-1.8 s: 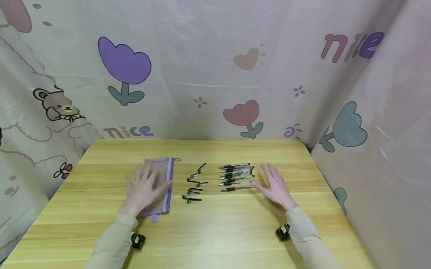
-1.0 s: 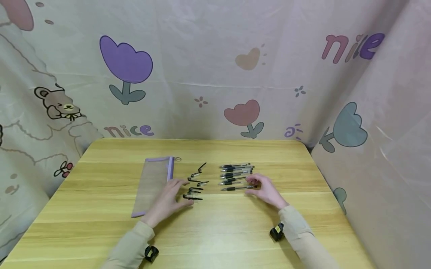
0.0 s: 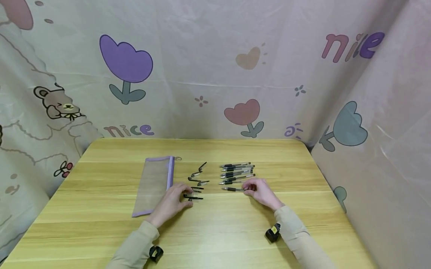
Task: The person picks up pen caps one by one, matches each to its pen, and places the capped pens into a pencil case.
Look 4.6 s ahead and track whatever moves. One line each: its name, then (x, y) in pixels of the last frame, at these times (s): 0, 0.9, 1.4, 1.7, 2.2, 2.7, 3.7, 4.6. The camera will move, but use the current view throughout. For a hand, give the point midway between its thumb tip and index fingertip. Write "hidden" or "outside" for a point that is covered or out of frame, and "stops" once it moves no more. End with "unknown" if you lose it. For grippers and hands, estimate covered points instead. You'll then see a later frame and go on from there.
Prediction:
clear pen with black grip: (239, 190) (240, 193) (240, 192) (240, 192) (240, 191) (243, 187) (232, 191) (230, 193)
pen cap with black clip: (195, 199) (195, 199) (195, 198) (194, 196) (194, 197) (193, 194) (204, 196) (208, 197)
left hand: (188, 200) (189, 203) (189, 202) (189, 200) (190, 199) (188, 195) (201, 197) (204, 199)
right hand: (240, 193) (240, 195) (240, 196) (240, 195) (241, 194) (241, 189) (233, 192) (230, 195)

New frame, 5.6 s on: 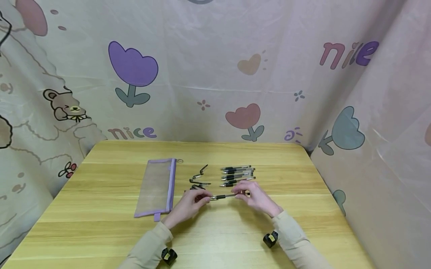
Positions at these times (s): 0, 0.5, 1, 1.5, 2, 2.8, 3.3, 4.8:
clear pen with black grip: (228, 196) (226, 197) (226, 201) (224, 200) (224, 200) (223, 199) (223, 205) (223, 207)
pen cap with black clip: (209, 199) (209, 200) (209, 202) (207, 201) (207, 201) (204, 201) (205, 207) (205, 209)
left hand: (208, 200) (208, 201) (206, 204) (204, 202) (204, 202) (202, 202) (202, 211) (201, 210)
right hand: (229, 196) (228, 198) (227, 201) (226, 200) (225, 200) (230, 202) (233, 208) (233, 211)

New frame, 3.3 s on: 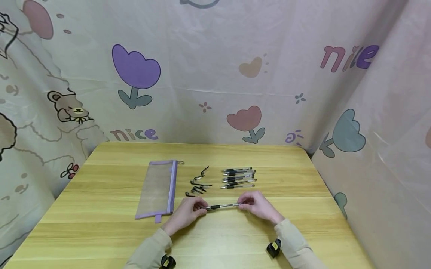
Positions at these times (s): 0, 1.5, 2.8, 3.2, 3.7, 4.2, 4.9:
left hand: (203, 212) (202, 212) (192, 198) (191, 198) (190, 198) (189, 198) (185, 196)
right hand: (234, 209) (234, 213) (244, 187) (243, 186) (242, 189) stops

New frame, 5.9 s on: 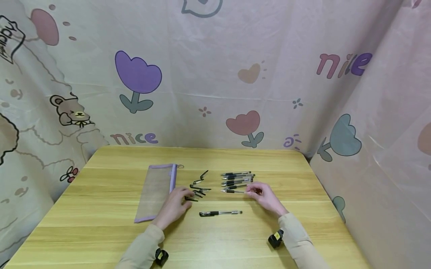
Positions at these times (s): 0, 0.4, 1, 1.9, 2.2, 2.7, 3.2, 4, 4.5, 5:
clear pen with black grip: (238, 192) (239, 193) (238, 194) (238, 194) (238, 193) (238, 194) (236, 193) (232, 194) (228, 195) (228, 195)
pen cap with black clip: (191, 200) (191, 200) (191, 199) (191, 201) (191, 199) (190, 196) (188, 194) (201, 197) stops
left hand: (188, 202) (189, 202) (190, 201) (189, 201) (188, 202) (187, 199) (189, 194) (198, 199) stops
right hand: (243, 195) (242, 196) (243, 196) (242, 197) (242, 197) (242, 196) (241, 196) (236, 197) (234, 198) (232, 198)

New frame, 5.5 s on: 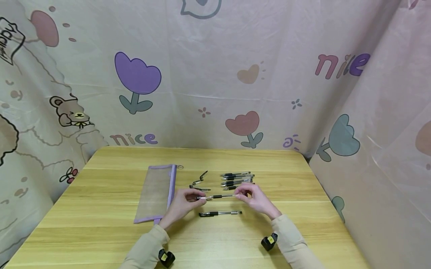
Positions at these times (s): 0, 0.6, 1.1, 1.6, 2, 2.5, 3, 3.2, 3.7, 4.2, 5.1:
clear pen with black grip: (226, 196) (227, 196) (225, 197) (222, 198) (222, 199) (222, 200) (221, 201) (221, 201) (220, 200) (219, 201) (221, 206)
right hand: (230, 199) (232, 199) (229, 200) (227, 201) (227, 202) (227, 203) (226, 203) (225, 203) (226, 203) (229, 204) (231, 210)

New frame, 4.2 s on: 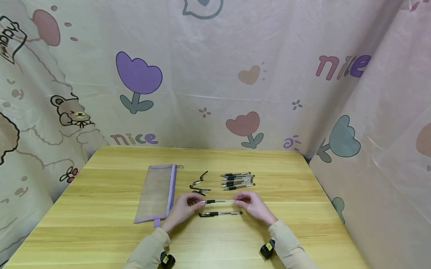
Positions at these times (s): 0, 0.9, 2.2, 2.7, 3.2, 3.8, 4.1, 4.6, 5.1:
right hand: (229, 204) (231, 210) (232, 212) (232, 207) (237, 193) (237, 189) stops

